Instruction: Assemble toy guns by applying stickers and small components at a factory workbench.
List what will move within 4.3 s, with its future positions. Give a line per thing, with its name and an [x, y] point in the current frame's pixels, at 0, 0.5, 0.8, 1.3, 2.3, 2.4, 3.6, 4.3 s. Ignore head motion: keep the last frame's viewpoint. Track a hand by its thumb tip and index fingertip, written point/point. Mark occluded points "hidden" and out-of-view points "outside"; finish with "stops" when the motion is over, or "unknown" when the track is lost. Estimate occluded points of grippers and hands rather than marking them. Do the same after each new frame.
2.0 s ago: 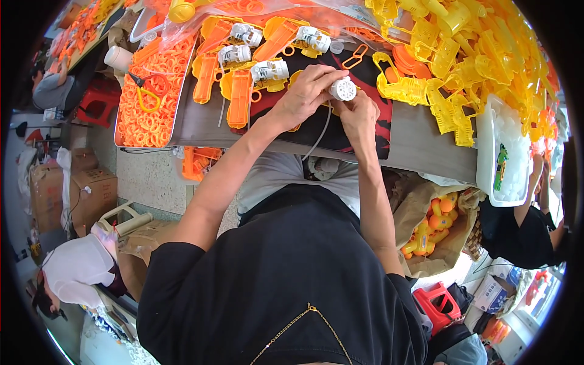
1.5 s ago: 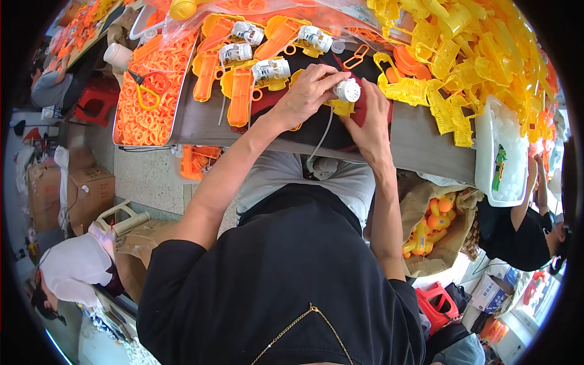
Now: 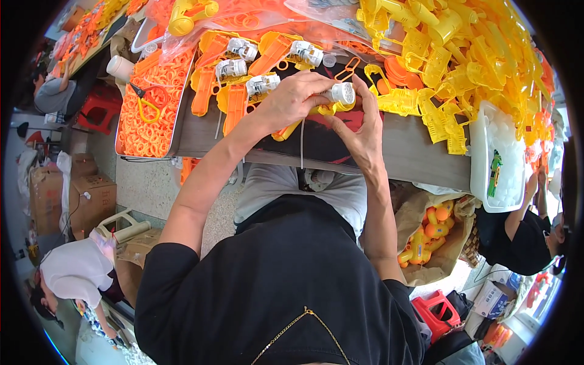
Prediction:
white motor mechanism with tube: [340, 93] [332, 106] [332, 107] [333, 103] [337, 112] [338, 112] [344, 111] [348, 117]
yellow toy gun half shell: [332, 107] [322, 102] [320, 99] [318, 96] [323, 104] [323, 104] [317, 101] [323, 105]
orange battery box grip: [286, 130] [300, 117] [306, 107] [306, 109] hidden hidden hidden hidden
bunch of yellow half shells: [409, 103] [409, 103] [409, 103] [409, 103] [449, 123] [449, 122] [384, 62] hidden
left hand: [327, 103]/[337, 84] [312, 94]/[319, 81] [319, 113]/[316, 106] [320, 124]/[330, 109] [318, 120]/[328, 108] [318, 120]/[329, 108] [326, 124]/[335, 108] [334, 131]/[343, 114]
right hand: [330, 117]/[356, 76] [337, 133]/[346, 102] [337, 135]/[339, 108] [335, 119]/[339, 108] [437, 143]/[443, 134] [442, 141]/[449, 133] [397, 95]/[397, 84] outside

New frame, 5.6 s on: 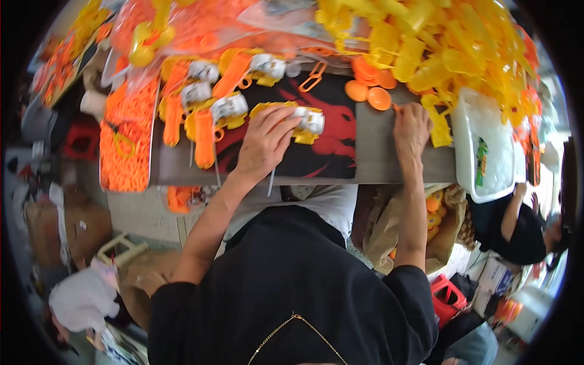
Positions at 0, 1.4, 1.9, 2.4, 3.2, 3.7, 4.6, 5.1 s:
yellow toy gun half shell: [290, 114] [285, 114] [286, 114] [287, 112] [301, 130] [294, 108] [300, 130] [299, 130]
small orange trigger ring: [397, 108] [285, 134] [286, 137] hidden hidden hidden hidden hidden
left hand: [291, 132]/[297, 120] [282, 122]/[275, 110] [280, 124]/[275, 109] [287, 124]/[274, 115] [299, 118]/[295, 110] [302, 123]/[295, 115] [296, 118]/[298, 112] [296, 118]/[295, 110]
right hand: [399, 111]/[402, 109] [289, 148]/[287, 135] [291, 152]/[287, 139] [300, 151]/[289, 137] [318, 127]/[319, 106] [311, 133]/[309, 114] stops

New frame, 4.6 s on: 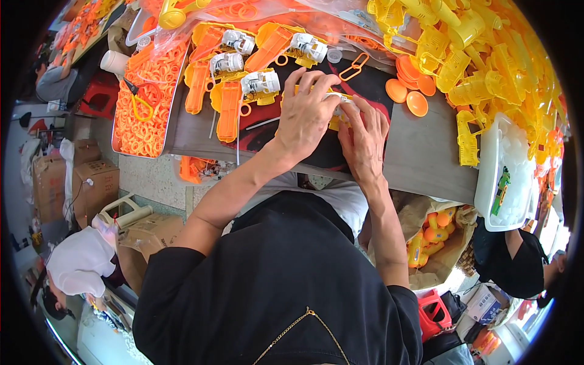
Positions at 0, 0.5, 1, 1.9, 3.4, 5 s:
white motor mechanism with tube: [340, 103] [339, 103] [337, 104] [341, 112] [453, 117] [453, 117]
yellow toy gun half shell: [334, 119] [333, 119] [326, 96] [324, 105] [443, 113] [443, 113]
orange battery box grip: hidden hidden [312, 105] [308, 116] [420, 118] [420, 118]
yellow toy gun half shell: hidden hidden hidden hidden outside [318, 115]
left hand: [332, 105]/[335, 100] [332, 106]/[333, 97] [326, 117]/[325, 111] [310, 124]/[317, 106] [344, 137]/[349, 111] [315, 114]/[289, 77]
right hand: [345, 125]/[343, 104] [345, 124]/[343, 100] [343, 124]/[342, 102] [344, 126]/[346, 110] [395, 6]/outside [332, 124]/[331, 101]

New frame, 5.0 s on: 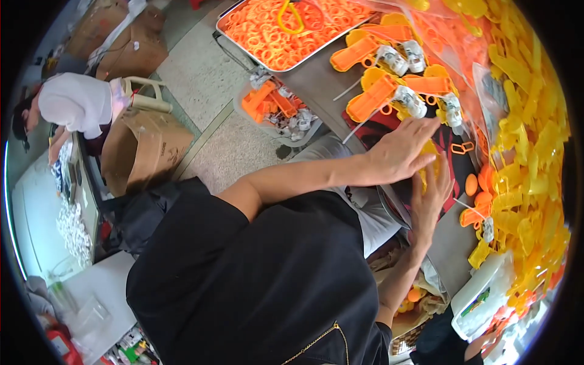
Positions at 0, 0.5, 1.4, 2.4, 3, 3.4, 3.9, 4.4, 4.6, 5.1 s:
yellow toy gun half shell: [430, 160] [425, 137] [424, 136] [435, 144] [435, 144] [431, 146] [428, 147] [437, 154] [442, 155] [436, 155]
white motor mechanism with tube: hidden [301, 120] [233, 88] [380, 129] [439, 188] [473, 232] [443, 210] [431, 198] stops
orange battery box grip: hidden hidden hidden [368, 169] [426, 201] [437, 186] [463, 231] [459, 226] [451, 231] [453, 227]
left hand: [431, 158]/[438, 119] [295, 124]/[300, 119] [232, 84]/[236, 79] [375, 116]/[380, 115] [443, 181]/[464, 172] [491, 215]/[494, 202] [427, 132]/[441, 125] [430, 143]/[443, 140] [433, 145]/[447, 142] [421, 146]/[435, 137]
right hand: [427, 172]/[438, 156] [439, 159]/[448, 151] [443, 161]/[446, 153] [382, 158]/[388, 153] [458, 169]/[447, 160] [479, 213]/[483, 202] [439, 182]/[439, 178] [436, 175]/[437, 174] [435, 173]/[438, 174] [427, 169]/[430, 177]

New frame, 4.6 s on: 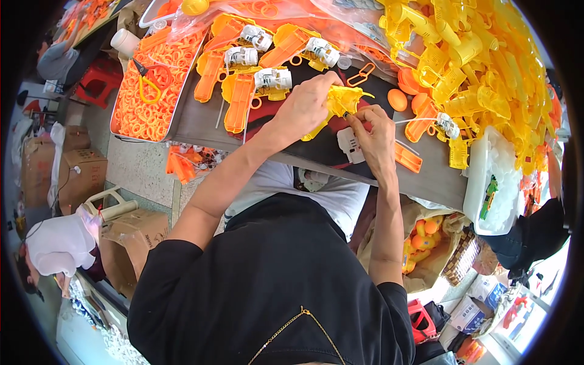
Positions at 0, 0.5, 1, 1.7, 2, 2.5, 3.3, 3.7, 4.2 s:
yellow toy gun half shell: [339, 100] [334, 105] [340, 98] [338, 96] [332, 88] stops
white motor mechanism with tube: [351, 145] [353, 141] [353, 141] [367, 118] [364, 117] [366, 112] hidden hidden [360, 121]
orange battery box grip: [407, 158] [406, 152] [392, 146] [387, 84] [308, 125] [319, 104] [328, 96] [331, 98] [336, 97]
left hand: [326, 98]/[337, 85] [321, 105]/[329, 88] [337, 111]/[330, 105] [332, 106]/[332, 93] [310, 95]/[304, 84] [312, 104]/[317, 88] [326, 108]/[324, 85] [329, 110]/[327, 88] [332, 109]/[330, 87]
right hand: [350, 119]/[355, 117] [341, 120]/[350, 125] [397, 160]/[406, 146] [399, 94]/[401, 76] [323, 143]/[306, 127] [369, 123]/[374, 108] [348, 93]/[351, 89] [352, 91]/[352, 89] [355, 94]/[350, 89]

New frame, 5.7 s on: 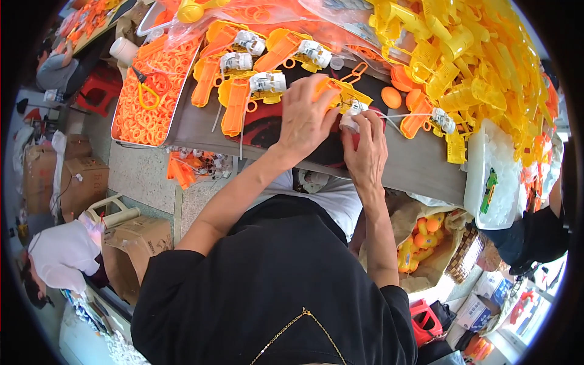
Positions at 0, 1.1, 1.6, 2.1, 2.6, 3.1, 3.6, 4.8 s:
yellow toy gun half shell: [346, 95] [344, 99] [344, 107] [344, 107] [344, 107] [344, 103] [345, 100] [351, 98]
white motor mechanism with tube: [354, 116] [364, 100] [363, 103] [360, 101] [339, 88] [336, 87] [348, 81] [350, 79]
orange battery box grip: [327, 91] hidden [311, 116] [311, 116] [311, 116] [298, 117] [303, 109] [309, 106]
left hand: [337, 109]/[335, 97] [340, 106]/[340, 96] [350, 90]/[345, 87] [335, 71]/[349, 54] [341, 101]/[345, 78] [328, 94]/[340, 74] [335, 91]/[350, 75] [340, 88]/[354, 67]
right hand: [343, 131]/[354, 115] [357, 114]/[371, 109] [358, 120]/[370, 113] [360, 120]/[366, 110] [338, 131]/[365, 89] [335, 120]/[367, 79] [340, 116]/[367, 76] [345, 114]/[358, 94]

